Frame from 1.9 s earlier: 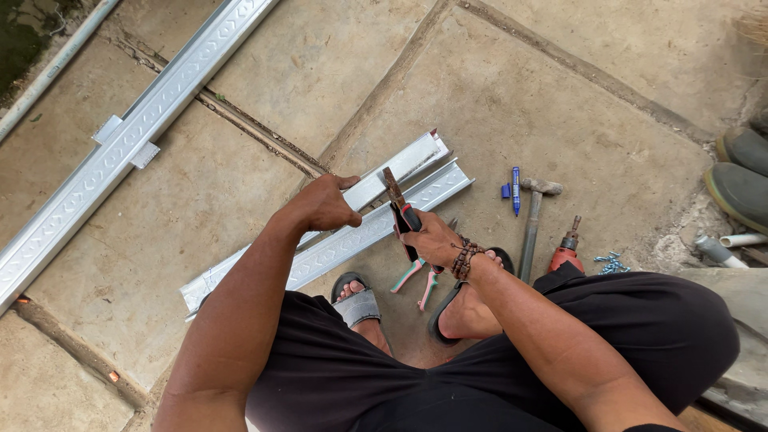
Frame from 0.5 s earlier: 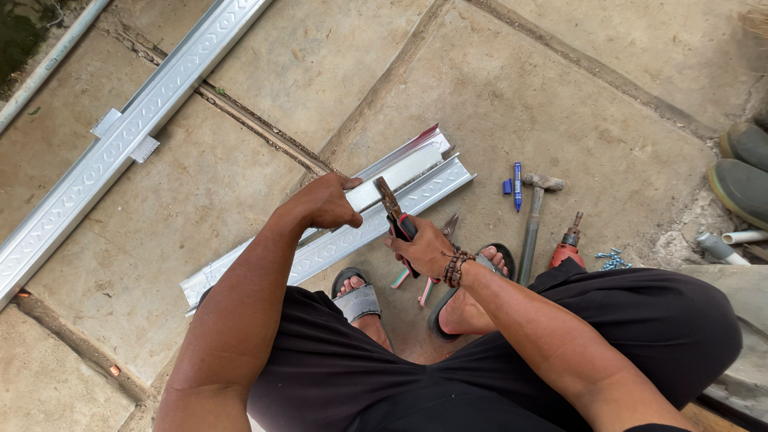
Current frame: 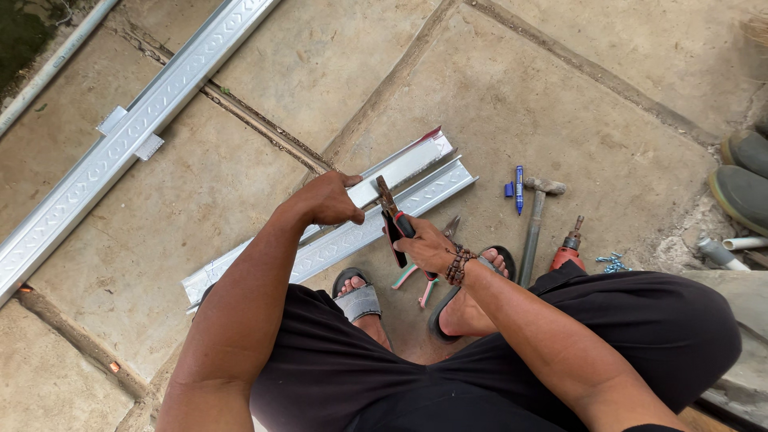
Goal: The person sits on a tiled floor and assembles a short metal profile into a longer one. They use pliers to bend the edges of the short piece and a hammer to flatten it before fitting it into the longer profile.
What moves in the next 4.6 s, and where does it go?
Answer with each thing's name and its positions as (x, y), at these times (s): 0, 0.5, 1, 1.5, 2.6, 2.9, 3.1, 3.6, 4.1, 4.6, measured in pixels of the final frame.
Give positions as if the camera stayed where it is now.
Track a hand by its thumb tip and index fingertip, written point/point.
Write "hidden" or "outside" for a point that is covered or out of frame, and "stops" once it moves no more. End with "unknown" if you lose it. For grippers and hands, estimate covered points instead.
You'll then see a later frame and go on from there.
short silver metal profile: (386, 178) (388, 181) (383, 176) (389, 177) (408, 163) (405, 166) (408, 169) (406, 163) stops
left hand: (355, 223)/(357, 185) (356, 227)/(358, 191) (362, 223)/(356, 188) (370, 227)/(358, 184) (378, 172)/(368, 170) (379, 178)/(371, 174) (379, 177)/(372, 175) (375, 164)/(371, 169) (380, 168)/(357, 160) (373, 161)/(356, 156)

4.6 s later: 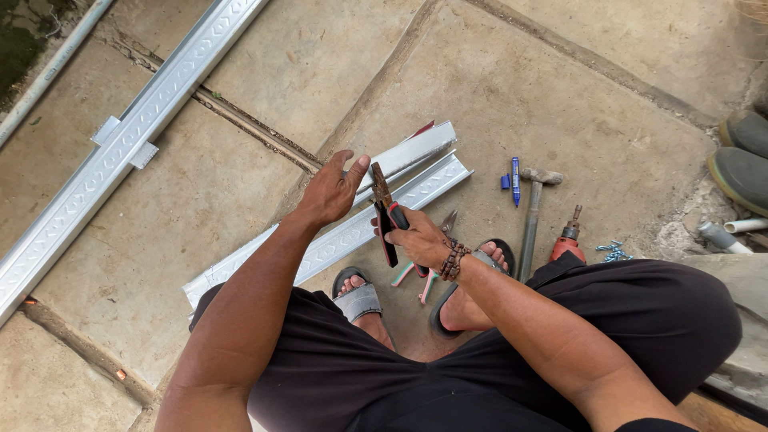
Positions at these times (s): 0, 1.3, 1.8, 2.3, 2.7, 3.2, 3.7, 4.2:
short silver metal profile: (402, 156) (406, 154) (409, 156) (377, 183) (373, 165) (373, 168) (374, 164) (364, 146)
red and black pliers: (388, 210) (387, 211) (389, 213) (371, 249) (371, 245) (370, 249) (373, 249) (375, 239)
left hand: (365, 160)/(348, 156) (365, 160)/(349, 149) (369, 164)/(352, 150) (386, 198)/(357, 180) (384, 190)/(361, 181) (383, 190)/(350, 176) (384, 187)/(351, 174) (366, 151)/(352, 166)
right hand: (389, 235)/(380, 225) (388, 238)/(377, 220) (383, 233)/(382, 227) (376, 264)/(374, 257) (382, 268)/(365, 250) (385, 271)/(364, 248) (375, 268)/(376, 258) (380, 259)/(369, 244)

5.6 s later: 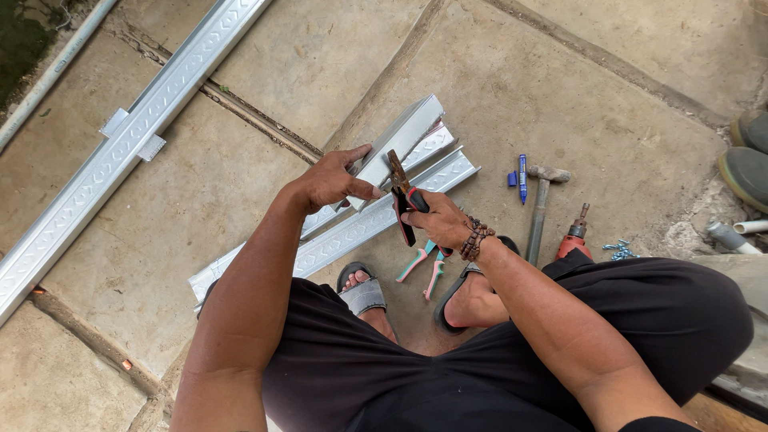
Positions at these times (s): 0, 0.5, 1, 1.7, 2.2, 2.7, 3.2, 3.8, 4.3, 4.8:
short silver metal profile: (392, 152) (394, 156) (411, 155) (405, 157) (409, 160) (394, 134) (382, 123) (389, 166) (358, 161) (357, 156)
red and black pliers: (404, 196) (405, 198) (416, 203) (407, 207) (411, 210) (408, 205) (410, 184) (421, 167) (436, 180) (447, 162)
left hand: (378, 198)/(368, 149) (376, 206)/(366, 149) (383, 213)/(383, 150) (383, 209)/(379, 154) (384, 213)/(380, 157) (376, 169)/(376, 142) (341, 148)/(381, 151) (378, 201)/(394, 179) (343, 201)/(360, 169) (333, 196)/(368, 144)
right hand: (404, 217)/(401, 213) (402, 221)/(403, 217) (400, 216)/(410, 220) (396, 221)/(397, 218) (395, 217)/(402, 223) (397, 213)/(393, 205) (400, 186)/(389, 173) (409, 166)/(407, 170) (426, 182)/(428, 179) (447, 172)/(441, 153)

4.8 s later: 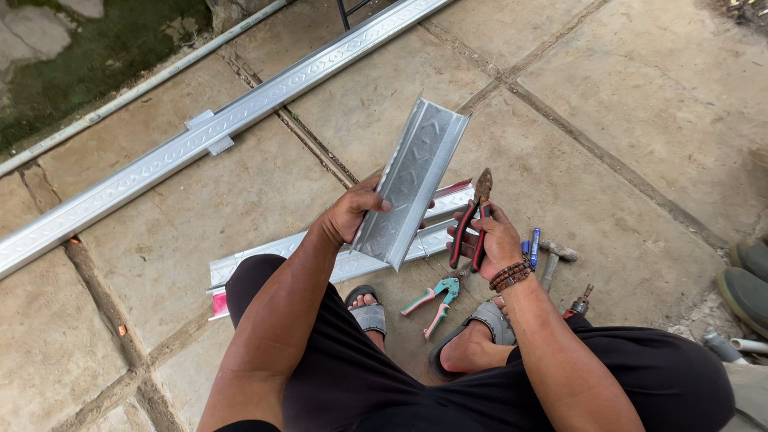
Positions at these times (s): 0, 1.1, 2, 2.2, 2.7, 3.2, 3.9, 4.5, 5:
short silver metal profile: (410, 184) (403, 159) (449, 236) (458, 222) (461, 192) (513, 200) (513, 188) (518, 195) (516, 197)
red and black pliers: (475, 217) (473, 202) (488, 201) (510, 193) (546, 203) (504, 262) (513, 253) stops
hammer with grey handle: (550, 271) (550, 271) (550, 271) (550, 271) (550, 271) (550, 271) (550, 271) (581, 240) (570, 188)
left hand: (384, 208)/(419, 179) (421, 182)/(407, 152) (443, 256)/(459, 192) (440, 218)/(437, 197) (463, 216)/(459, 204) (512, 213)/(510, 202) (515, 200)/(511, 185) (509, 225)/(501, 190) (509, 228)/(500, 192)
right hand: (475, 223)/(473, 206) (467, 208)/(467, 195) (467, 217)/(478, 199) (480, 207)/(496, 190) (546, 225)/(537, 203) (491, 293)/(494, 264) (514, 313)/(539, 308) (556, 274)/(552, 278) (548, 212)/(549, 227)

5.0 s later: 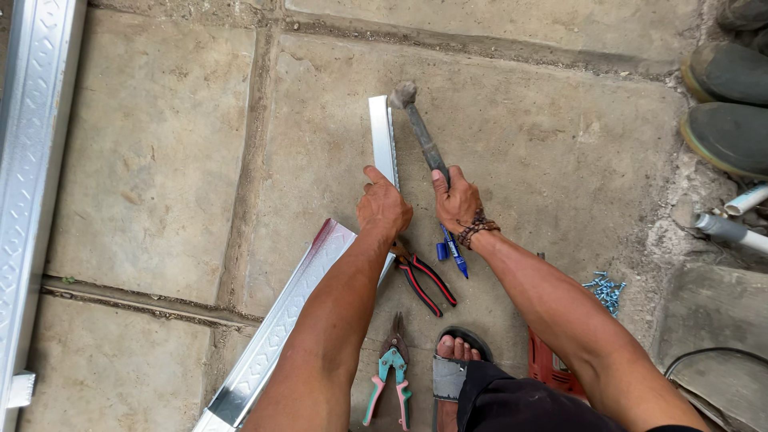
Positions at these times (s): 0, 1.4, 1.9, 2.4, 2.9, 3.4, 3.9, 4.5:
hammer with grey handle: (427, 144) (425, 131) (425, 168) (433, 157) (427, 161) (431, 173) (434, 188) (440, 193)
left hand: (402, 207)/(363, 168) (402, 204)/(362, 167) (403, 205)/(361, 164) (402, 203)/(361, 163) (403, 190)/(359, 161) (398, 183)/(365, 160) (400, 184)/(367, 161) (404, 182)/(379, 149)
right hand: (429, 167)/(444, 177) (426, 161)/(442, 172) (429, 185)/(445, 195) (432, 181)/(447, 190) (427, 179)/(444, 188) (434, 195)/(448, 206) (434, 209)/(450, 217) (440, 217)/(453, 224)

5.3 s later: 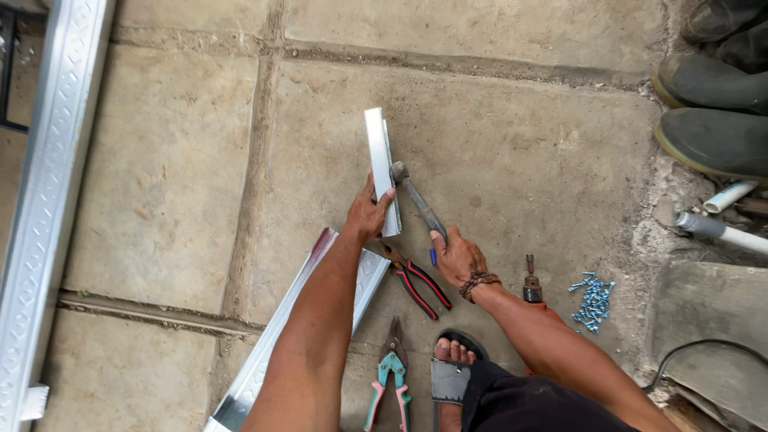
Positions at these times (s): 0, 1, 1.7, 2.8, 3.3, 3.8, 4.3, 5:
hammer with grey handle: (426, 211) (428, 227) (436, 233) (433, 251) (440, 251) (437, 247) (435, 238) (433, 226)
left hand: (397, 185)/(371, 158) (391, 192)/(374, 179) (388, 201)/(381, 195) (390, 197)/(381, 197) (390, 197)/(384, 197) (390, 196)/(381, 196) (390, 197)/(384, 200) (391, 197)/(384, 202)
right hand: (430, 233)/(447, 240) (433, 245)/(449, 249) (440, 255)/(456, 262) (445, 272)/(458, 273) (448, 274)/(461, 276) (444, 267)/(458, 269) (442, 256)/(457, 261) (437, 242)/(455, 250)

